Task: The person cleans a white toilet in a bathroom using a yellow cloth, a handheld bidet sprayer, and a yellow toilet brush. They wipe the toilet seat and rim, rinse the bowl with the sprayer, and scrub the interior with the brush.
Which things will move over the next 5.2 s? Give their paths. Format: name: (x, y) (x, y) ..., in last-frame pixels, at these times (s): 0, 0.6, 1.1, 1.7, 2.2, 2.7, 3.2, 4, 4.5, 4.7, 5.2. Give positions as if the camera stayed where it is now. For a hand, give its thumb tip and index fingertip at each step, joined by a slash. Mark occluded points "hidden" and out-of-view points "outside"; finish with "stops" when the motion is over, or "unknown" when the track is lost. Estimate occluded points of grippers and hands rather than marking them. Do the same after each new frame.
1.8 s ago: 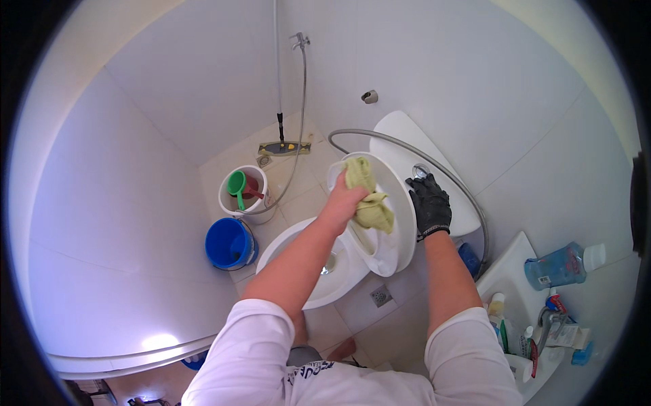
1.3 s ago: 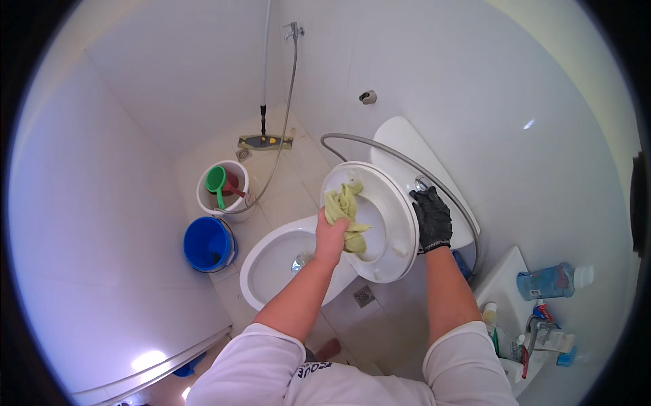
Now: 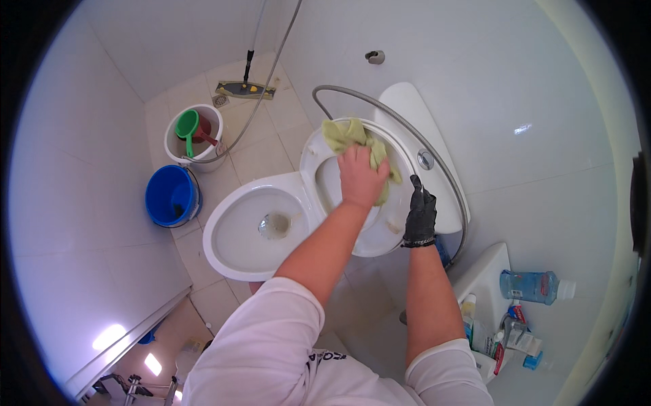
yellow cloth: (356, 144) (372, 180) (339, 216) (329, 207) (298, 194) (301, 171) (315, 199) (348, 253) (357, 246) (356, 240) (365, 245)
left hand: (384, 163)/(369, 148) (389, 174)/(373, 171) (344, 240)/(349, 225) (329, 230)/(334, 221) (279, 184)/(291, 177) (304, 172)/(296, 169) (314, 194)/(309, 194) (344, 239)/(341, 236) (357, 248)/(348, 237) (372, 252)/(365, 236) (376, 260)/(370, 241)
right hand: (413, 190)/(409, 177) (414, 188)/(412, 173) (430, 191)/(418, 181) (413, 192)/(410, 185) (419, 199)/(414, 190) (439, 203)/(427, 196) (445, 203)/(434, 196) (438, 195)/(427, 182) (418, 187)/(414, 177) (414, 185)/(410, 174) (415, 181)/(413, 170)

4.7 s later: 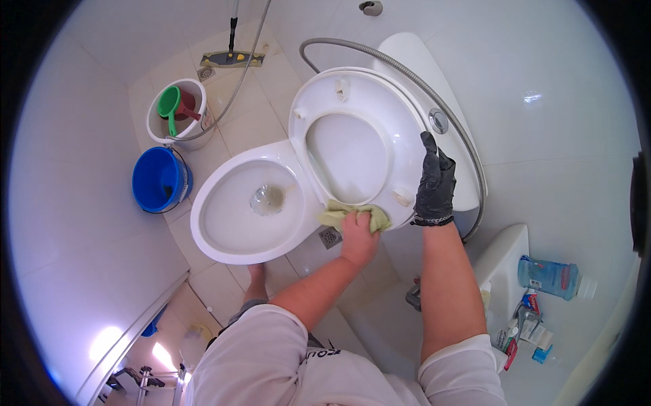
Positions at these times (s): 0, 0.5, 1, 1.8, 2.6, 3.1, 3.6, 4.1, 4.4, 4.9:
yellow cloth: (356, 216) (366, 222) (371, 206) (315, 178) (339, 141) (363, 155) (336, 153) (302, 130) (315, 103) (335, 83)
left hand: (375, 230)/(367, 211) (379, 238)/(372, 217) (371, 214)/(361, 190) (330, 199)/(336, 198) (322, 114)/(337, 111) (346, 119)/(360, 123) (308, 130)/(325, 127) (272, 97)/(277, 112) (315, 68)/(307, 76) (338, 68)/(326, 76)
right hand: (425, 153)/(420, 139) (427, 148)/(423, 134) (424, 148)/(418, 139) (433, 170)/(427, 157) (416, 159)/(417, 148) (422, 161)/(421, 152) (432, 179)/(428, 165) (426, 166)/(428, 156) (418, 165)/(422, 149) (424, 177)/(423, 158)

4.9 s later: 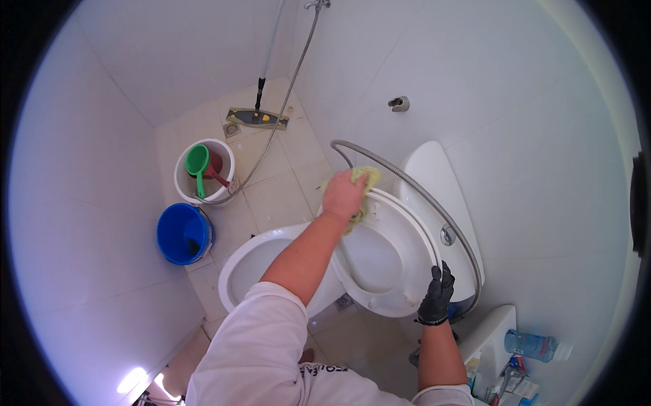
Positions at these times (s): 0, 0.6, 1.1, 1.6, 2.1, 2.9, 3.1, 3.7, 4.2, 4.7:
yellow cloth: (361, 188) (348, 187) (330, 209) (383, 182) (409, 215) (343, 198) (327, 187) (337, 200) (321, 229) (351, 292)
left hand: (365, 175)/(353, 178) (348, 175)/(337, 179) (331, 180)/(324, 185) (390, 181)/(373, 179) (438, 234)/(423, 223) (325, 156)/(336, 165) (306, 159)/(325, 162) (334, 185)/(331, 185) (314, 217)/(312, 219) (344, 283)/(342, 285)
right hand: (429, 279)/(430, 265) (437, 278)/(448, 266) (431, 289)/(446, 277) (427, 266)/(430, 254) (422, 260)/(420, 247) (435, 268)/(433, 256) (438, 272)/(436, 261) (445, 280)/(460, 270) (450, 290)/(470, 277) (453, 283)/(473, 267)

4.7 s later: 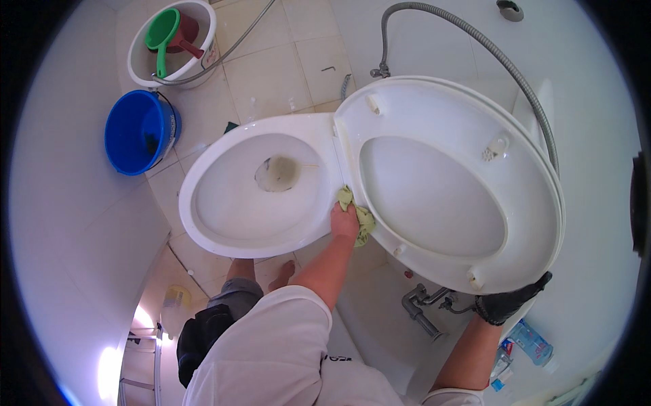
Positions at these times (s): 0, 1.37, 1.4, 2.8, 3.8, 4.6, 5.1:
yellow cloth: (358, 217) (218, 157) (212, 163) (291, 246) (198, 228) (217, 258) (158, 230)
left hand: (351, 205)/(346, 206) (219, 175)/(215, 146) (213, 182)/(207, 152) (290, 263)/(289, 237) (197, 246)/(191, 219) (214, 263)/(206, 241) (159, 248)/(147, 210)
right hand: (512, 266)/(536, 257) (502, 268)/(530, 255) (501, 266)/(531, 254) (526, 260)/(535, 237) (508, 256)/(539, 247) (510, 234)/(520, 212) (505, 258)/(508, 239)

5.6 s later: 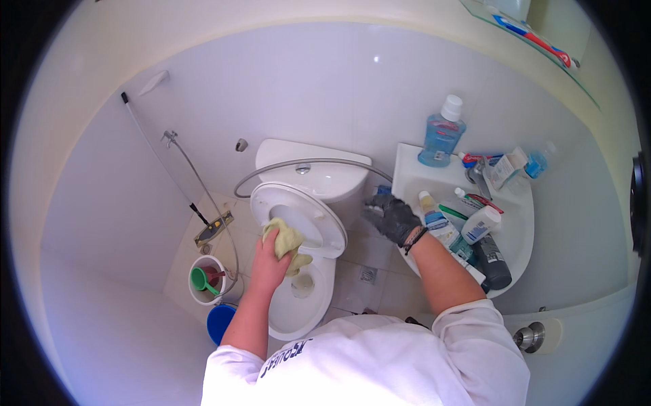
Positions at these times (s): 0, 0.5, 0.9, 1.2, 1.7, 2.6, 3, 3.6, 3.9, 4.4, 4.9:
yellow cloth: (286, 244) (422, 199) (417, 211) stops
chrome handheld bidet sprayer: hidden hidden hidden hidden (378, 199) (312, 306) (306, 336) (294, 342) (272, 334) (265, 323) (273, 315)
left hand: (287, 255)/(273, 230) (416, 208)/(410, 176) (374, 171)/(373, 160) (377, 181)/(376, 181) (356, 187)/(352, 185) (252, 327)/(251, 319) (303, 351)/(295, 338) (298, 347)/(296, 346) (272, 331)/(274, 340) (263, 314)/(265, 328) (267, 306)/(278, 317)
right hand: (365, 215)/(367, 204) (470, 172)/(470, 160) (495, 173)/(496, 160) (489, 180)/(489, 167) (471, 182)/(469, 167) (322, 274)/(313, 280) (306, 318)/(304, 319) (354, 302)/(353, 303) (406, 307)/(407, 311) (410, 322)/(411, 322) (398, 313)/(403, 312)

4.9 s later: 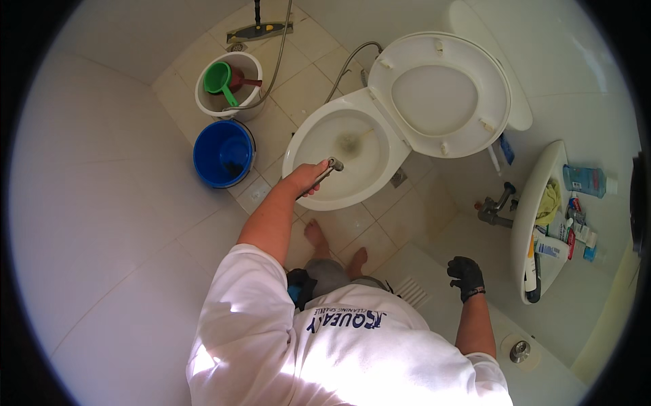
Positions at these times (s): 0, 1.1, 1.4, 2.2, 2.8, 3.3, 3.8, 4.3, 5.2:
chrome handheld bidet sprayer: (324, 174) (342, 184) (344, 193) stops
left hand: (327, 160)/(326, 178) (343, 176)/(337, 189) (344, 186)/(341, 196) (340, 189)/(340, 200) (341, 193)/(342, 201) stops
right hand: (460, 259)/(457, 258) (399, 222)/(401, 216) (380, 191)/(377, 183) (377, 187)/(374, 186) (388, 181)/(383, 185) (384, 186)/(376, 185) (377, 186)/(369, 181) (375, 184)/(363, 178) (376, 184)/(372, 184)

